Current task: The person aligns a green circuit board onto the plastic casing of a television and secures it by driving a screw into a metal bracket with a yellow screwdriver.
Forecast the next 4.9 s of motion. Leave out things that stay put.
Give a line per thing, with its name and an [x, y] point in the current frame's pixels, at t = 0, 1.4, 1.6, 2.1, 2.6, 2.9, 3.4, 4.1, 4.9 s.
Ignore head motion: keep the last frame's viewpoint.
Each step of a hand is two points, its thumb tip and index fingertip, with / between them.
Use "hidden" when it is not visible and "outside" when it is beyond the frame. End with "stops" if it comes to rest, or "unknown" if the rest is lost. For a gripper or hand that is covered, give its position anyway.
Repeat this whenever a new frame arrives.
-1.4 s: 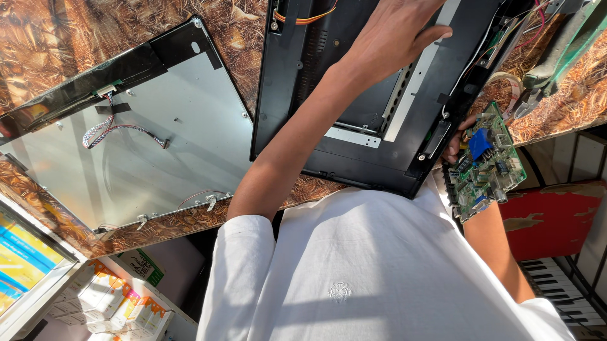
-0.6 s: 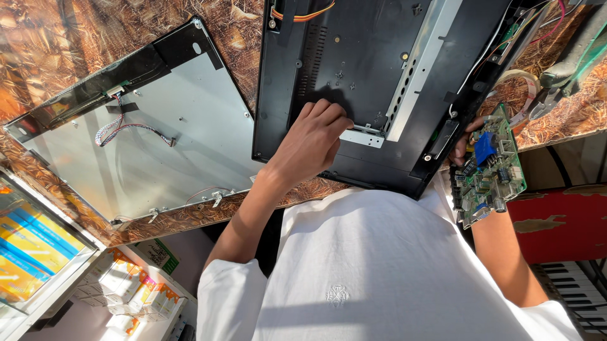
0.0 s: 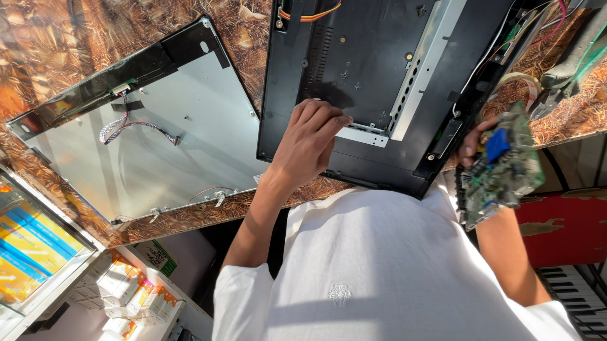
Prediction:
green circuit board: [498, 168] [344, 75] [344, 75] [341, 74] [337, 75] [339, 76] [345, 81] [351, 83] [353, 85]
left hand: [331, 130]/[349, 122] [280, 126]/[283, 116] [280, 126]/[283, 115] [278, 125]/[282, 115] [297, 106]/[279, 81] [301, 92]/[294, 61] [304, 99]/[295, 71] [308, 101]/[301, 73] [310, 99]/[301, 71]
right hand: [513, 142]/[480, 132] [344, 27]/[351, 22] [342, 28]/[351, 23] [338, 25]/[346, 26] [339, 19]/[347, 27] [347, 26]/[349, 24] [466, 22]/[459, 5] [453, 59]/[456, 40] [428, 82]/[431, 52]

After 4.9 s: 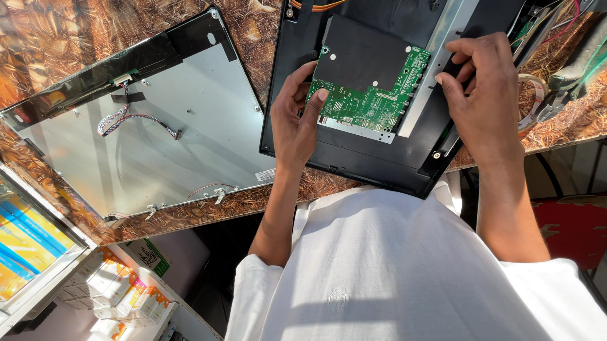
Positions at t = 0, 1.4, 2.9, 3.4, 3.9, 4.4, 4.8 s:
long silver metal bracket: [436, 63] [434, 63] [431, 61] [433, 42] [438, 41] [444, 42] [447, 43]
left hand: [325, 91]/[316, 63] [325, 89]/[314, 60] [320, 92]/[310, 67] [322, 90]/[312, 65] [317, 83]/[314, 61] [314, 80]/[318, 57] [321, 76]/[322, 58]
right hand: [442, 78]/[447, 48] [400, 134]/[419, 95] [402, 135]/[405, 123] [414, 114]/[434, 80] [420, 112]/[424, 91] [426, 111]/[429, 92] [427, 108]/[443, 78]

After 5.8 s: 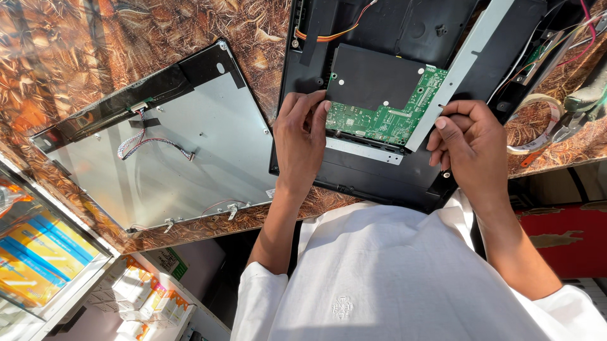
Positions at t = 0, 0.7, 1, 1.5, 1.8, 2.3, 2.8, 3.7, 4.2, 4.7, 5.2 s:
green circuit board: [381, 99] [378, 101] [376, 101] [378, 104] [379, 104] [375, 104] [377, 108] [378, 110] [377, 110] stops
long silver metal bracket: [455, 74] [451, 78] [446, 80] [447, 84] [448, 83] [447, 83] [449, 86] [445, 91] [443, 91] [441, 88] [446, 85]
left hand: [325, 102]/[329, 94] [321, 106]/[324, 101] [332, 101]/[325, 103] [401, 101]/[399, 63] [410, 109]/[401, 61] [394, 144]/[398, 64] [403, 151]/[398, 73] [409, 116]/[398, 66] [402, 99]/[398, 73] [483, 19]/[471, 25] [479, 18]/[463, 23]
right hand: [441, 118]/[441, 112] [439, 113]/[438, 118] [438, 115]/[437, 119] [440, 117]/[439, 121] [439, 119]/[443, 120] [436, 121]/[446, 122] [437, 126]/[445, 128] [424, 150]/[426, 165] [423, 157]/[421, 166] [419, 155]/[418, 166] [413, 168]/[430, 148]

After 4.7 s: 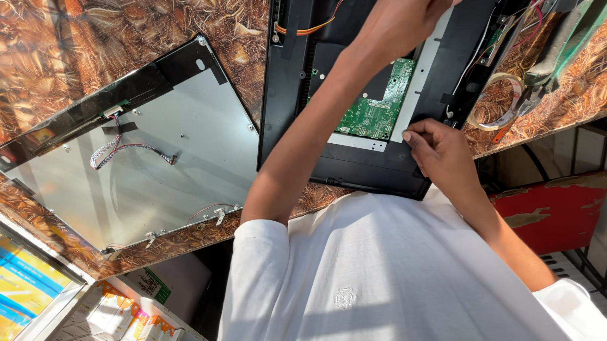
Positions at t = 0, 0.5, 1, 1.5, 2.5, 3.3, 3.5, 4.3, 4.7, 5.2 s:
right hand: [406, 134]/[406, 145] [400, 150]/[415, 129] [403, 144]/[414, 128] [402, 143]/[413, 131] [398, 142]/[409, 143] [395, 141]/[407, 147] [398, 143]/[405, 147] [385, 126]/[414, 65] [384, 127]/[412, 66] [383, 130]/[409, 61]

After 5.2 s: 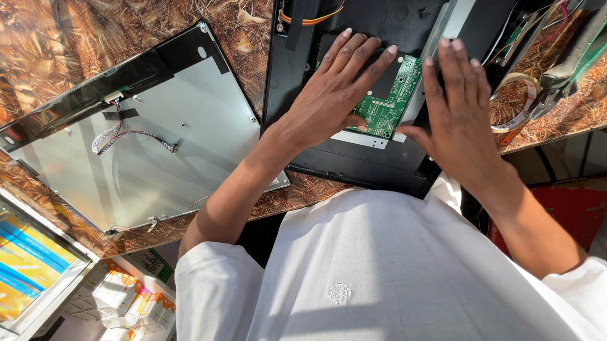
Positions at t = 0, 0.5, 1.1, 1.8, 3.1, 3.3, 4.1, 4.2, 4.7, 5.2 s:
black plastic television casing: [387, 57] [387, 57] [387, 57] [387, 57] [392, 54] [391, 52] outside [400, 17] [384, 56] [384, 56]
left hand: [370, 132]/[394, 51] [371, 127]/[369, 42] [326, 117]/[349, 43] [326, 120]/[346, 44] [315, 134]/[308, 121] [313, 134]/[310, 118] [305, 131]/[302, 107] [297, 131]/[296, 110] [297, 133]/[299, 112] [299, 128]/[306, 113]
right hand: [391, 131]/[424, 61] [396, 133]/[389, 59] [396, 130]/[389, 59] [384, 129]/[387, 51] [345, 105]/[363, 44] [347, 104]/[365, 43] [349, 104]/[365, 41] [344, 106]/[357, 46] [348, 102]/[365, 43] [347, 103]/[365, 43]

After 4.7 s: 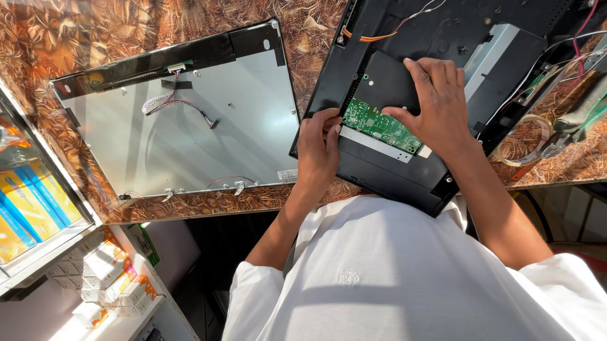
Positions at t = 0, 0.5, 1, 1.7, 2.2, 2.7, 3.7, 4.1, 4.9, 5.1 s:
long silver metal bracket: [468, 89] [468, 89] [468, 89] [468, 89] [468, 89] [468, 89] [454, 94] stops
left hand: [332, 127]/[337, 110] [335, 122]/[342, 112] [332, 122]/[342, 115] [345, 132]/[341, 111] [397, 156]/[409, 70] [391, 162]/[403, 73] [393, 161]/[406, 73] [393, 160]/[406, 72] [384, 160]/[408, 75] [381, 159]/[412, 76]
right hand: [381, 109]/[407, 61] [381, 109]/[407, 61] [381, 105]/[406, 59] [376, 109]/[402, 63] [407, 89]/[406, 59] [420, 89]/[410, 64] [471, 54]/[478, 28] [462, 74]/[468, 43] [457, 95]/[470, 45] [457, 94]/[471, 43]

